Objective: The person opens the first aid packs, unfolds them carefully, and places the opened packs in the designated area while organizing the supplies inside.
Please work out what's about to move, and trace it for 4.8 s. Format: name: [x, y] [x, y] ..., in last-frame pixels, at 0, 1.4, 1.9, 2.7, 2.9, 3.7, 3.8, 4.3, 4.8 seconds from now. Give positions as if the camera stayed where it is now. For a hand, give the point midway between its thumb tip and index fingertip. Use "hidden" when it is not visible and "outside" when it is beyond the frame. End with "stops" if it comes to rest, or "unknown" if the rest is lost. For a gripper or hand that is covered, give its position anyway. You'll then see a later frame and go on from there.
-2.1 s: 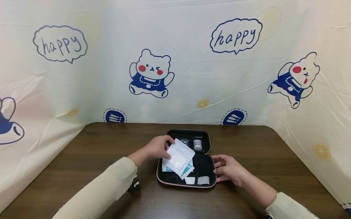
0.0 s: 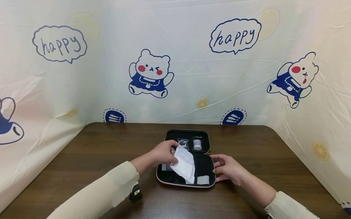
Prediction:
white gauze packet: [184, 164] [193, 168] [190, 167] [191, 166] [194, 167] [198, 170] stops
teal and white wipe packet: [183, 170] [183, 170] [183, 170] [183, 170] [183, 170] [183, 170] [183, 170] [179, 162] [177, 161]
left hand: [174, 156] [182, 161] [179, 160] [179, 158] [181, 161] [186, 164] [185, 163] [176, 161] [171, 161]

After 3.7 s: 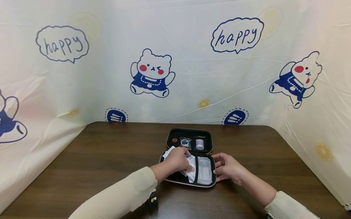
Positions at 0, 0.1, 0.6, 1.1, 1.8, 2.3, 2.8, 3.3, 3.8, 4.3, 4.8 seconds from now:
teal and white wipe packet: [170, 153] [170, 153] [180, 162] [178, 160] [175, 159] [175, 159] [175, 159] [175, 159] [176, 159] [175, 155] [176, 151]
left hand: [187, 164] [186, 163] [177, 160] [172, 160] [158, 154] [153, 155] [156, 159] [158, 162] stops
right hand: [207, 166] [208, 166] [208, 165] [208, 165] [208, 155] [195, 146] [177, 146] [166, 148] [164, 149] [168, 143] [173, 138]

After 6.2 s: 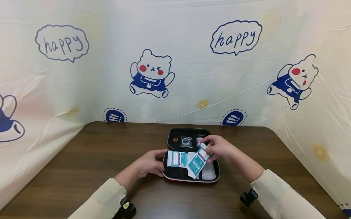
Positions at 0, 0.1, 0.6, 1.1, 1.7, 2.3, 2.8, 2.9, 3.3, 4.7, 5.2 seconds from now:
teal and white wipe packet: [199, 160] [199, 160] [197, 164] [195, 163] [193, 162] [191, 163] [195, 165] [194, 165] [197, 167] [189, 169] [190, 170]
right hand: [198, 148] [198, 148] [198, 151] [199, 152] [195, 151] [192, 153] [195, 160] [194, 160] [197, 164] [191, 164] [194, 166]

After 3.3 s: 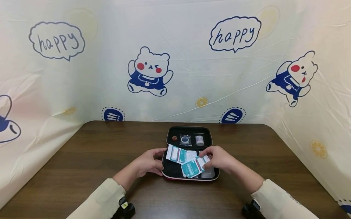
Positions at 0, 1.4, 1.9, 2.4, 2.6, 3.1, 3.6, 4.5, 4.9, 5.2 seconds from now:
teal and white wipe packet: [196, 166] [189, 168] [189, 169] [184, 170] stops
right hand: [196, 163] [190, 163] [193, 165] [186, 166] [190, 164] [188, 166] [187, 168] [185, 147] [177, 143] [170, 144]

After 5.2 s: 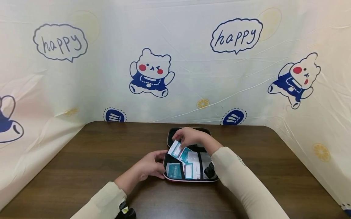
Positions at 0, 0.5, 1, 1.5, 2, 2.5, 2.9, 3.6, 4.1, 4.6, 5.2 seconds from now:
teal and white wipe packet: [182, 153] [182, 150] [183, 141] [186, 137] [190, 140] [195, 144] [198, 148] [200, 152] [194, 157] [192, 158] [185, 159]
right hand: [171, 145] [172, 143] [175, 131] [182, 126] [189, 132] [197, 138] [199, 140] [201, 143] [197, 151] [197, 154] [190, 156]

